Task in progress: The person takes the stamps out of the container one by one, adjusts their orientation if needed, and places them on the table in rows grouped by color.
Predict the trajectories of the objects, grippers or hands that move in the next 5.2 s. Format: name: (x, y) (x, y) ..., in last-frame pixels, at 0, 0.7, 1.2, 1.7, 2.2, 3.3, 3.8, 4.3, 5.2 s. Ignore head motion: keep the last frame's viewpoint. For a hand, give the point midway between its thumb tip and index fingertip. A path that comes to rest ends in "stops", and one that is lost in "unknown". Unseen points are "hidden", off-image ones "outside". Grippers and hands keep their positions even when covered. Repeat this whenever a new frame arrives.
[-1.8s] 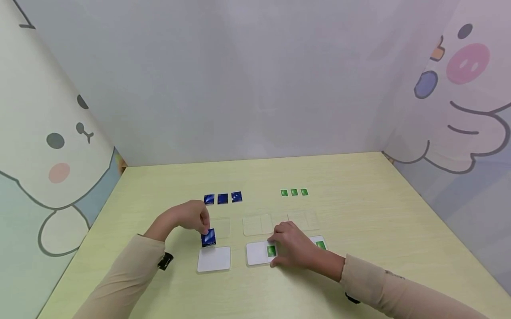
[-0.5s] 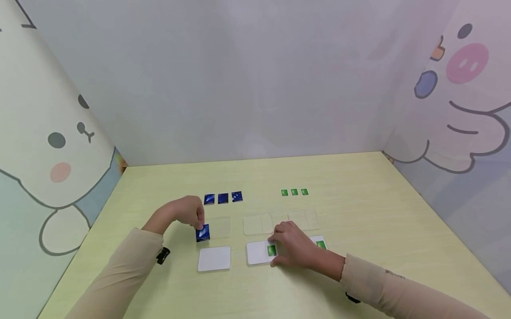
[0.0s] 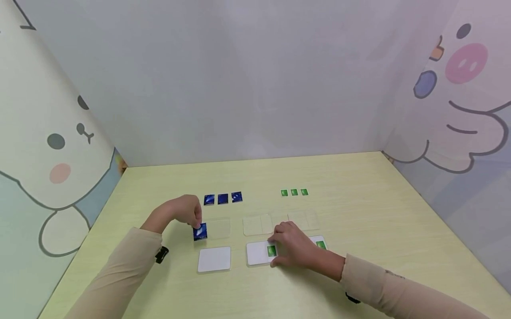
dark blue stamp: (200, 232) (196, 230) (194, 228) (191, 226) (189, 224) (189, 211) (191, 208) (190, 207) (195, 203)
left hand: (195, 230) (192, 227) (189, 226) (186, 224) (184, 221) (185, 209) (185, 207) (187, 205) (190, 200)

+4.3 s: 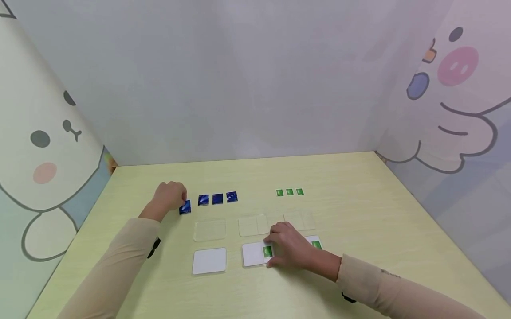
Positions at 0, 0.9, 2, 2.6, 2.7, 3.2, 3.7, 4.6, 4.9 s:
left hand: (180, 205) (184, 201) (185, 197) (193, 201) (194, 202) (205, 207) (216, 211) (228, 216) (230, 218)

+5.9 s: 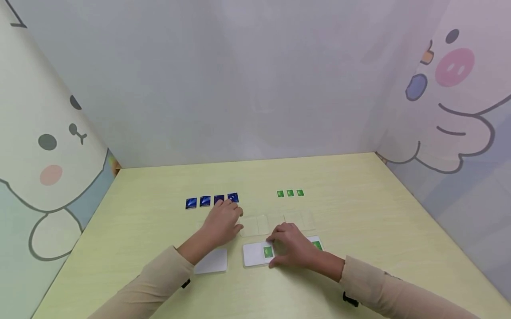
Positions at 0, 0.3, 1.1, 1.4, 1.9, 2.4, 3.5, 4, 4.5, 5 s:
left hand: (241, 224) (244, 226) (248, 231) (250, 234) (254, 237) (255, 239) (259, 243) (262, 250) (262, 253) (263, 254)

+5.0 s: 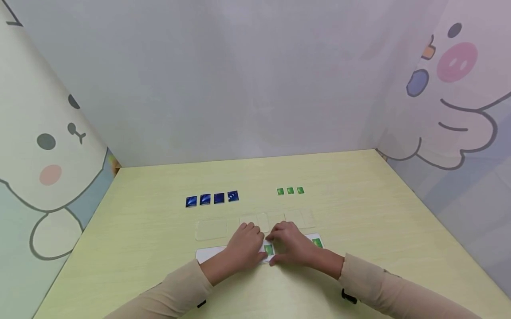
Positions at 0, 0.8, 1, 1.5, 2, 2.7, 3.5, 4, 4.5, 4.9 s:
small green stamp: (269, 250) (269, 250) (269, 250) (267, 249) (262, 247) (259, 245) stops

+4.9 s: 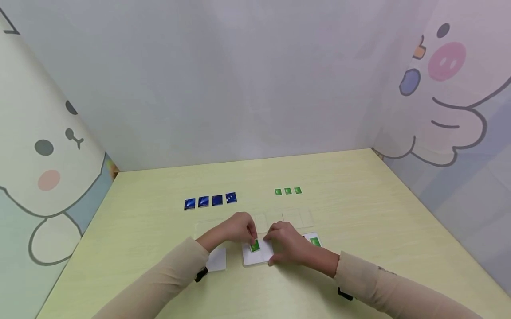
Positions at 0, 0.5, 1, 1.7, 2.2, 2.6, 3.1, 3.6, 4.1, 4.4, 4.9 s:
small green stamp: (255, 245) (253, 244) (252, 239) (252, 231) (253, 227) (253, 224) (255, 220) (256, 217) (259, 214) (260, 212) (263, 208)
left hand: (255, 246) (253, 243) (251, 238) (252, 229) (253, 225) (253, 222) (254, 218) (257, 215) (259, 213) (260, 211) (263, 207)

